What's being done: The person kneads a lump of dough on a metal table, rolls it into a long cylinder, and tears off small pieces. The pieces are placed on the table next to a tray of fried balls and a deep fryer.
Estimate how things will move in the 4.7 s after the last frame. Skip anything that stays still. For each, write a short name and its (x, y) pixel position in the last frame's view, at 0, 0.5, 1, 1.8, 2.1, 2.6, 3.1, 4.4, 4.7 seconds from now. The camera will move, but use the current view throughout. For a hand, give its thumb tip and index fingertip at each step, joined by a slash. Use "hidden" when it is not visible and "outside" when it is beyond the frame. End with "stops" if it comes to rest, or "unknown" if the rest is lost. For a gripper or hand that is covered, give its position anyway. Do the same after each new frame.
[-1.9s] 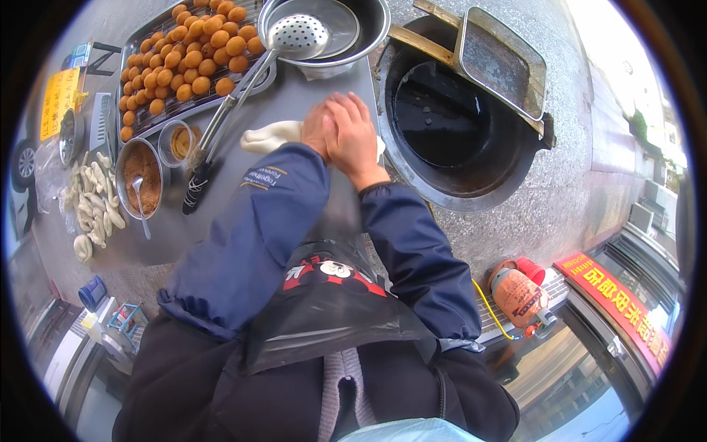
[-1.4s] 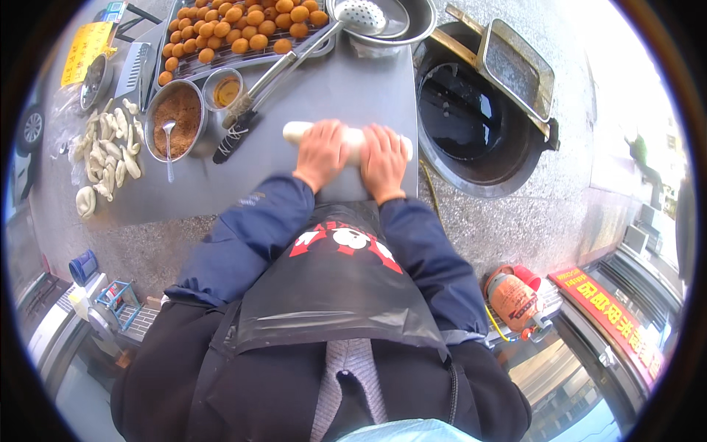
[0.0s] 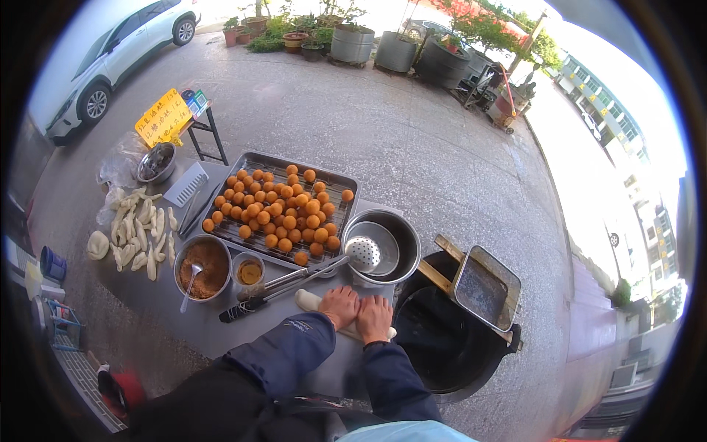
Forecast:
large piece of white dough: (345, 316) (323, 356) (343, 322) (314, 366) (323, 354) (321, 357) (332, 338) (324, 350) (315, 363)
left hand: (357, 301)/(353, 299) (313, 364)/(322, 347) (345, 301)/(339, 299) (299, 369)/(315, 352) (303, 361)/(314, 342) (337, 369)/(344, 348) (354, 315)/(360, 290) (344, 362)/(355, 343) (303, 359)/(307, 344)
right hand: (361, 302)/(365, 303) (320, 371)/(330, 356) (363, 306)/(367, 305) (326, 386)/(335, 367) (334, 374)/(337, 354) (326, 370)/(341, 351) (348, 305)/(355, 291) (340, 354)/(348, 336) (327, 366)/(334, 356)

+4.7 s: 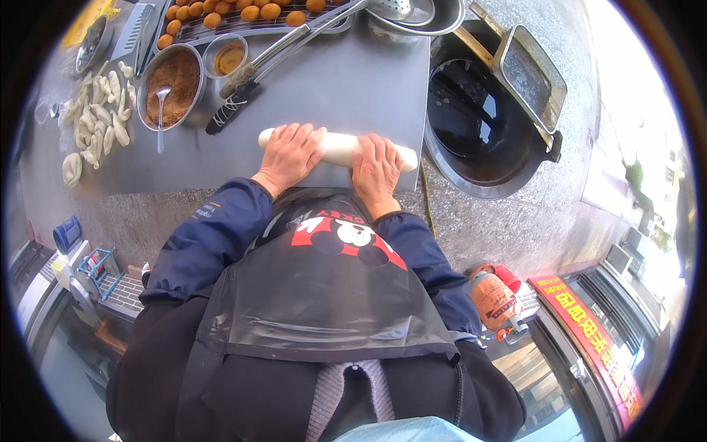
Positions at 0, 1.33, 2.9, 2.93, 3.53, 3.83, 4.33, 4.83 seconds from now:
large piece of white dough: (339, 148) (325, 131) (354, 133) (360, 135) (350, 118) (337, 128) (342, 127) (348, 164)
left hand: (323, 147)/(324, 125) (282, 128)/(276, 114) (313, 117)/(304, 127) (332, 116)/(315, 128) (358, 93)/(352, 88) (316, 102)/(333, 105) (334, 87)/(334, 94) (357, 133)/(353, 135)
right hand: (355, 150)/(362, 135) (378, 140)/(388, 133) (382, 147)/(405, 131) (382, 145)/(405, 132) (391, 87)/(371, 85) (354, 89)/(344, 96) (341, 89)/(347, 99) (357, 133)/(357, 131)

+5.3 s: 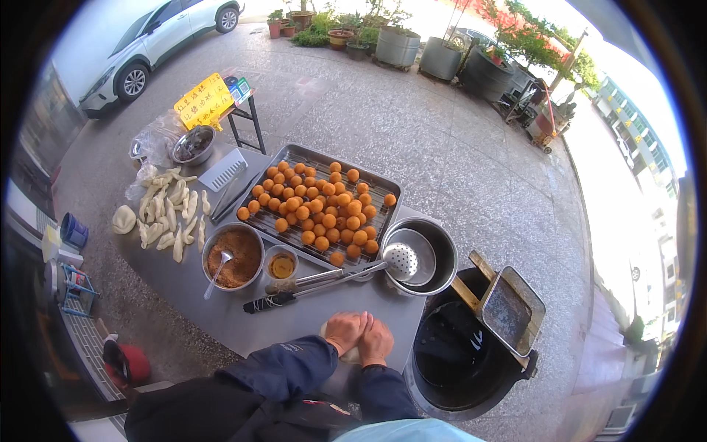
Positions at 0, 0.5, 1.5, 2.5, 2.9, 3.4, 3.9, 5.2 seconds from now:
large piece of white dough: (352, 345) (348, 356) (347, 345) (339, 363) (352, 340) (345, 346) (363, 319) (363, 324)
left hand: (365, 318)/(359, 325) (366, 365)/(367, 354) (355, 329)/(348, 327) (339, 368)/(344, 355) (371, 315)/(365, 315) (367, 355)/(367, 348) (386, 328)/(385, 321) (371, 305)/(358, 308)
right hand: (368, 317)/(370, 326) (346, 365)/(356, 349) (360, 332)/(360, 332) (343, 367)/(348, 358) (372, 315)/(374, 316) (368, 347)/(370, 336) (383, 317)/(384, 309) (380, 307)/(382, 317)

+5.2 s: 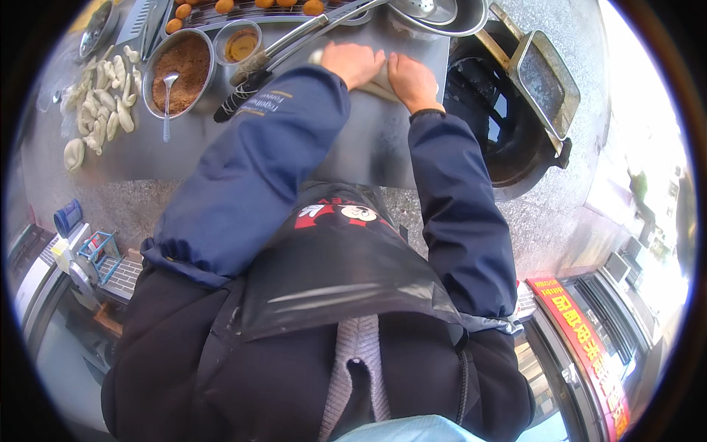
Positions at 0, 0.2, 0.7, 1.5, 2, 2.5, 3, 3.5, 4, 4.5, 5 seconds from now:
large piece of white dough: (373, 82) (344, 145) (362, 97) (365, 98) (343, 154) (333, 160) (338, 159) (354, 156) (349, 162) (356, 116) (366, 98)
left hand: (377, 55)/(361, 64) (345, 150)/(343, 125) (369, 54)/(363, 48) (373, 69)/(369, 60) (351, 183)/(368, 151) (348, 181)/(361, 157) (362, 178)/(368, 149) (386, 165)/(382, 138) (370, 194)/(376, 164) (391, 123)/(400, 92) (404, 82)/(406, 50)
right hand: (391, 56)/(396, 69) (350, 154)/(356, 129) (375, 60)/(374, 56) (387, 72)/(389, 61) (405, 143)/(402, 132) (388, 138)/(372, 127) (409, 155)/(396, 148) (384, 168)/(394, 142) (362, 196)/(378, 165) (382, 109)/(402, 83) (385, 70)/(404, 45)

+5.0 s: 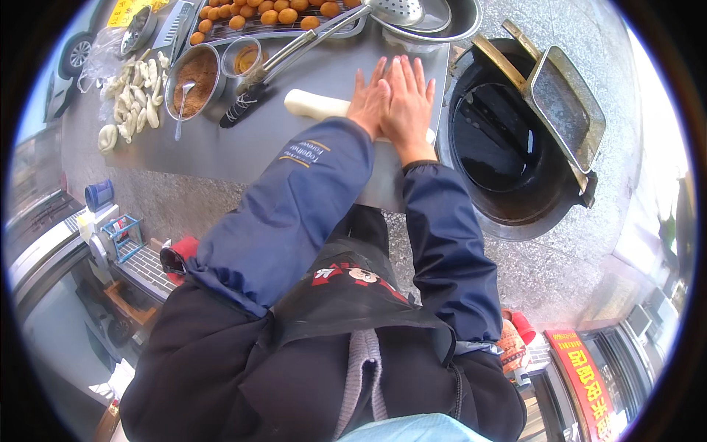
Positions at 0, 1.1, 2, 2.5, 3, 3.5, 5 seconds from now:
large piece of white dough: (360, 116) (359, 146) (367, 132) (368, 121) (360, 143) (350, 166) (354, 122)
left hand: (403, 101)/(404, 67) (353, 141)/(344, 124) (365, 131)/(370, 99) (381, 106)/(376, 77) (374, 149)/(371, 115) (355, 206)/(364, 173) (343, 96)/(331, 80)
right hand: (376, 86)/(397, 61) (365, 139)/(378, 126) (378, 114)/(396, 89) (379, 103)/(392, 81) (360, 152)/(377, 117) (361, 207)/(372, 166) (372, 89)/(384, 72)

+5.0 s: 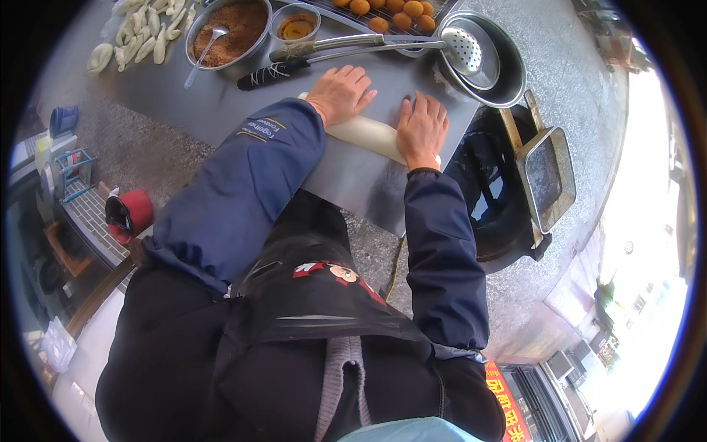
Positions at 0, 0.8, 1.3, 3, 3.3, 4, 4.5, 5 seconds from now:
large piece of white dough: (371, 134) (363, 142) (366, 138) (369, 129) (345, 173) (357, 157) (348, 154) (352, 126)
left hand: (371, 106)/(364, 86) (355, 115)/(353, 106) (333, 12)/(318, 9) (403, 131)/(409, 105) (362, 214)/(371, 177) (376, 191)/(393, 157) (317, 163)/(340, 140) (367, 103)/(372, 81)
right hand: (400, 111)/(416, 99) (399, 136)/(407, 121) (355, 132)/(370, 108) (402, 132)/(421, 115) (350, 217)/(377, 185) (371, 191)/(398, 162) (367, 181)/(367, 156) (378, 101)/(384, 92)

